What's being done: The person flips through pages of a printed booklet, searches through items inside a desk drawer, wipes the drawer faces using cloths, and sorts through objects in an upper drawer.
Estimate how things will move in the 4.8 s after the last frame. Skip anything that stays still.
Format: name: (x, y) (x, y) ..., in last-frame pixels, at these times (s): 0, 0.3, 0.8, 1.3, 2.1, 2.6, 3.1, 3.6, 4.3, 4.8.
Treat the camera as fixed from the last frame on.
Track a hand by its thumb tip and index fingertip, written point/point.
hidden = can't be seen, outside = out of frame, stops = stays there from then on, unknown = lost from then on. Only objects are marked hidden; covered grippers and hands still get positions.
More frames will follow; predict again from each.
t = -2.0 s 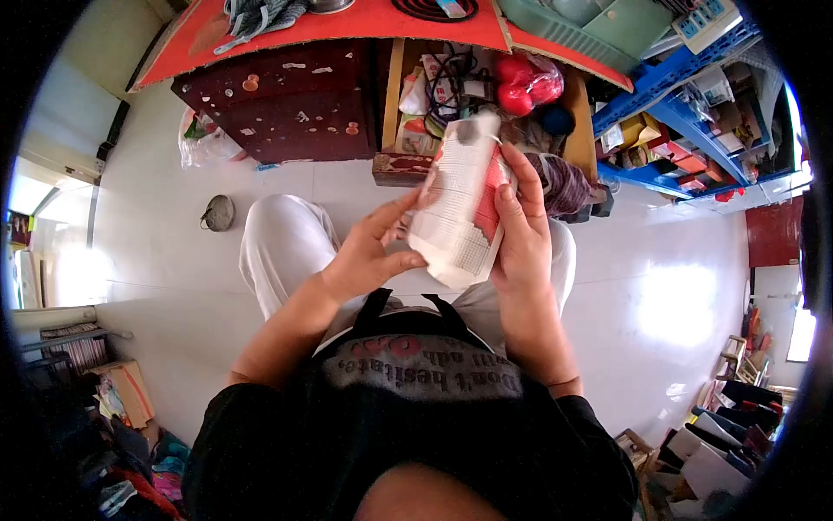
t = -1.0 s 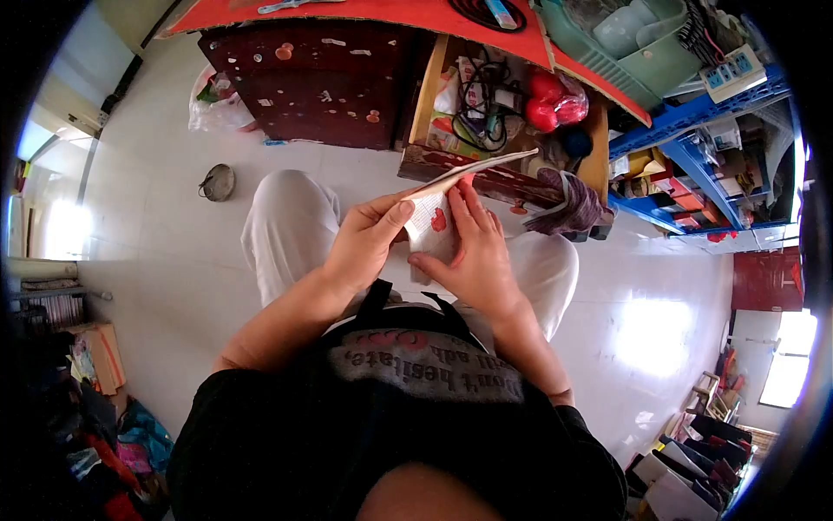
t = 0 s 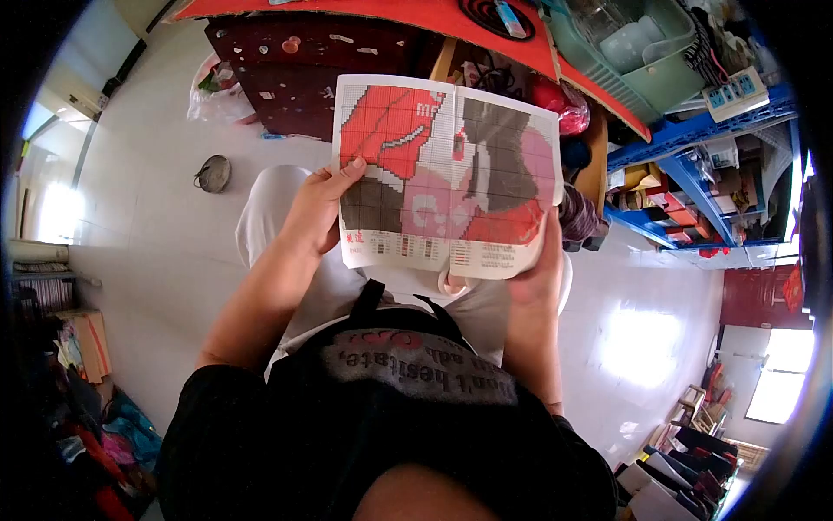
cross-stitch pattern booklet: (449, 178) (429, 172) (431, 171) (434, 179) (448, 165) (427, 139) (441, 162) stops
left hand: (363, 160)/(371, 165) (343, 156)/(350, 158) (338, 152)/(349, 160) (329, 163)/(340, 164) (392, 130)/(389, 105) (343, 131)/(370, 126) (342, 158)/(364, 148) (349, 135)/(365, 133) (348, 151)/(353, 135) (350, 150)/(354, 137)
right hand: (559, 209)/(531, 190) (531, 213)/(518, 204) (527, 210)/(522, 206) (536, 207)/(529, 200) (552, 103)/(552, 70) (514, 226)/(498, 207) (510, 221)/(500, 213) (515, 219)/(508, 213) (511, 220)/(503, 216) (516, 218)/(510, 214)

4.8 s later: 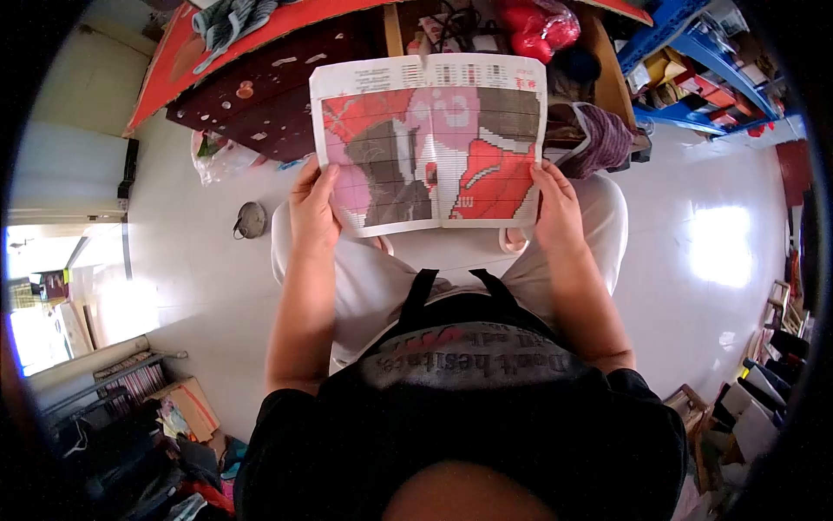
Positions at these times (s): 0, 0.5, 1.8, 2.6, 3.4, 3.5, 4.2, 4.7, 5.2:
cross-stitch pattern booklet: (431, 143) (431, 143) (433, 145) (446, 164) (460, 184) (459, 188) (461, 192) outside outside
purple striped cloth: (596, 139) (596, 139) (596, 139) (596, 139) (596, 139) (596, 139) (596, 139) (596, 139) (575, 143)
left hand: (333, 167)/(332, 152) (332, 168)/(332, 151) (333, 168)/(335, 150) (491, 239)/(496, 196) (400, 181)/(421, 184) (404, 181)/(425, 185) (421, 214)/(434, 207) (421, 191)/(444, 180) (406, 189)/(406, 176)
right hand: (536, 164)/(529, 162) (539, 164)/(530, 160) (536, 169)/(525, 162) (507, 188)/(491, 174) (508, 185)/(493, 187) (513, 187)/(494, 185) (507, 192)/(498, 187) outside (577, 119)/(585, 86)

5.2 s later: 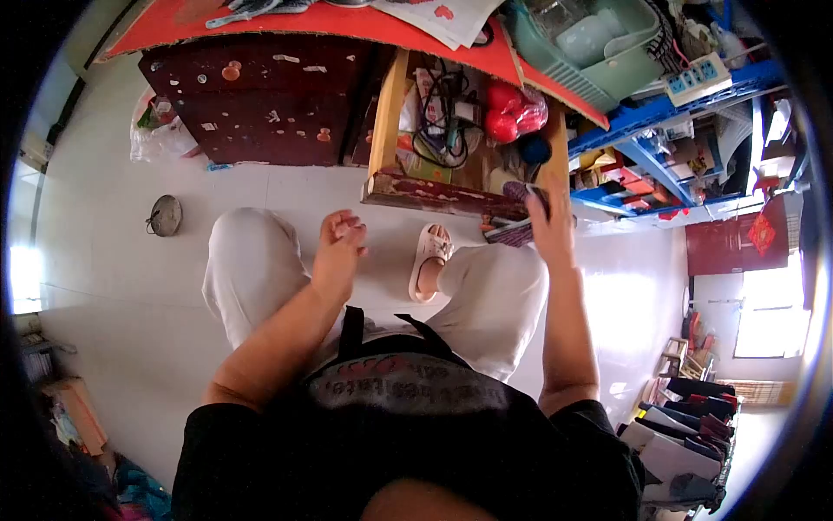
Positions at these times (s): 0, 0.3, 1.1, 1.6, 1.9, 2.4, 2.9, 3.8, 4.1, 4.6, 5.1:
purple striped cloth: (519, 215) (485, 188) (378, 154) (374, 199) (449, 214) (376, 232) stops
white charger plug: (465, 111) (465, 111) (465, 111) (465, 111) (465, 111) (465, 111) (477, 133) (476, 152) (489, 170) hidden hidden
soldering iron with black cord: (441, 117) (441, 117) (441, 117) (441, 117) (441, 117) (441, 117) (441, 117) (441, 117) (441, 117) (457, 132) (489, 148)
left hand: (364, 226)/(362, 213) (372, 220)/(358, 194) (360, 223)/(361, 201) (367, 210)/(377, 195) (357, 215)/(360, 205) (377, 216)/(395, 200) stops
right hand: (533, 198)/(546, 173) (490, 207)/(494, 182) (379, 133)/(374, 113) (397, 203)/(391, 186) (479, 215)/(477, 201) (442, 126)/(483, 120) (466, 148)/(482, 129) (490, 141)/(478, 138) (497, 153)/(495, 151) (436, 150)/(476, 139) (487, 145)/(489, 144)

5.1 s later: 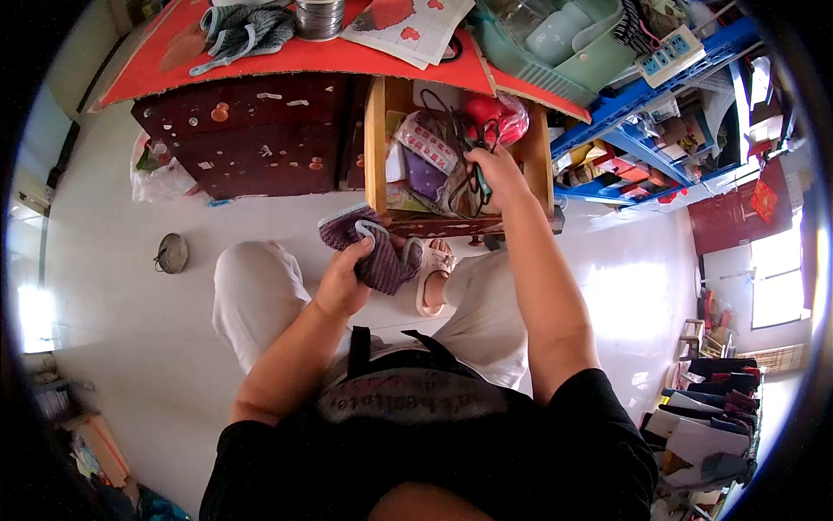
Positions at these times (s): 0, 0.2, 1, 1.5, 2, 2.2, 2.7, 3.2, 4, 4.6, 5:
purple striped cloth: (371, 249) (372, 251) (405, 274) (357, 248) (376, 256) (380, 260) (390, 260) stops
soldering iron with black cord: (471, 159) (492, 164) (406, 231) (526, 153) (440, 16) (434, 20) (433, 32) (433, 32) (433, 32) hidden hidden
purple packet with red-and-white label: (426, 159) (426, 159) (426, 159) (426, 159) (426, 159) (426, 159) (423, 156) (422, 163) (440, 143) (461, 132) (462, 160)
left hand: (368, 239)/(385, 220) (367, 240)/(384, 221) (406, 267)/(414, 236) (361, 237)/(366, 204) (380, 246)/(393, 221) (386, 249)/(396, 224) (398, 255)/(409, 230) stops
right hand: (471, 156)/(474, 154) (486, 166)/(486, 159) (426, 253)/(438, 196) (496, 114)/(495, 107) outside outside (438, 158)/(453, 138) (435, 163)/(442, 159) (455, 139)/(459, 130) (461, 132)/(463, 134) (419, 181)/(406, 145)

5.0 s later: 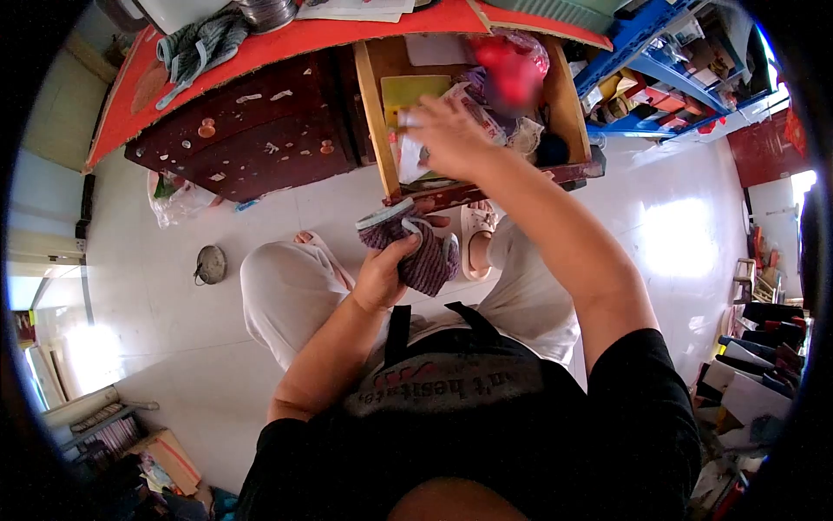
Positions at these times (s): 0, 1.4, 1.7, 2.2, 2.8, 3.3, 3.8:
purple striped cloth: (411, 246) (373, 253) (373, 256) (368, 262) (363, 251) (383, 265) (395, 260)
white strawberry-print bag: (413, 154) (425, 177) (410, 214) (427, 222) (441, 163) (399, 195) (416, 183)
left hand: (417, 238)/(430, 207) (360, 214)/(362, 202) (359, 214)/(362, 206) (364, 211)/(377, 212) (361, 215)/(354, 208) (388, 222)/(391, 209) (412, 236)/(404, 202)
right hand: (432, 144)/(408, 109) (479, 151)/(470, 145) (447, 225)/(444, 175) (460, 184)/(469, 182) (500, 131)/(504, 139) (442, 189)/(446, 179) (439, 193)/(439, 202)

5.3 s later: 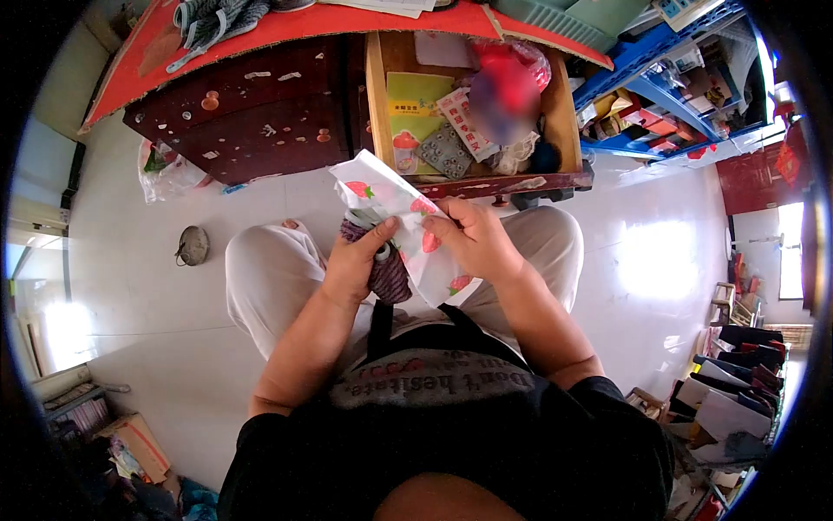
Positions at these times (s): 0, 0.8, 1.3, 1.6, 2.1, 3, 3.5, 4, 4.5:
purple striped cloth: (380, 260) (378, 267) (392, 263) (392, 257) (384, 249) (385, 250) (379, 250) (396, 150) (430, 47)
white strawberry-print bag: (410, 228) (425, 242) (500, 128) (445, 110) (453, 97) stops
yellow-green booklet: (416, 120) (416, 120) (416, 120) (416, 120) (416, 120) (423, 97) (488, 98) (612, 113) (624, 122)
left hand: (391, 221)/(393, 205) (393, 231)/(394, 215) (388, 221)/(405, 225) (386, 217)/(404, 221) (361, 206)/(385, 206) (368, 207)/(388, 209) (348, 207)/(379, 207) (384, 139)/(380, 120) (420, 46)/(421, 36)
right hand: (428, 224)/(432, 224) (446, 233)/(442, 230) (525, 125)/(512, 125) (464, 102)/(463, 108) (429, 146)/(422, 133) (418, 133)/(407, 128) (497, 116)/(487, 103) (586, 137)/(582, 130) (576, 140)/(572, 133)

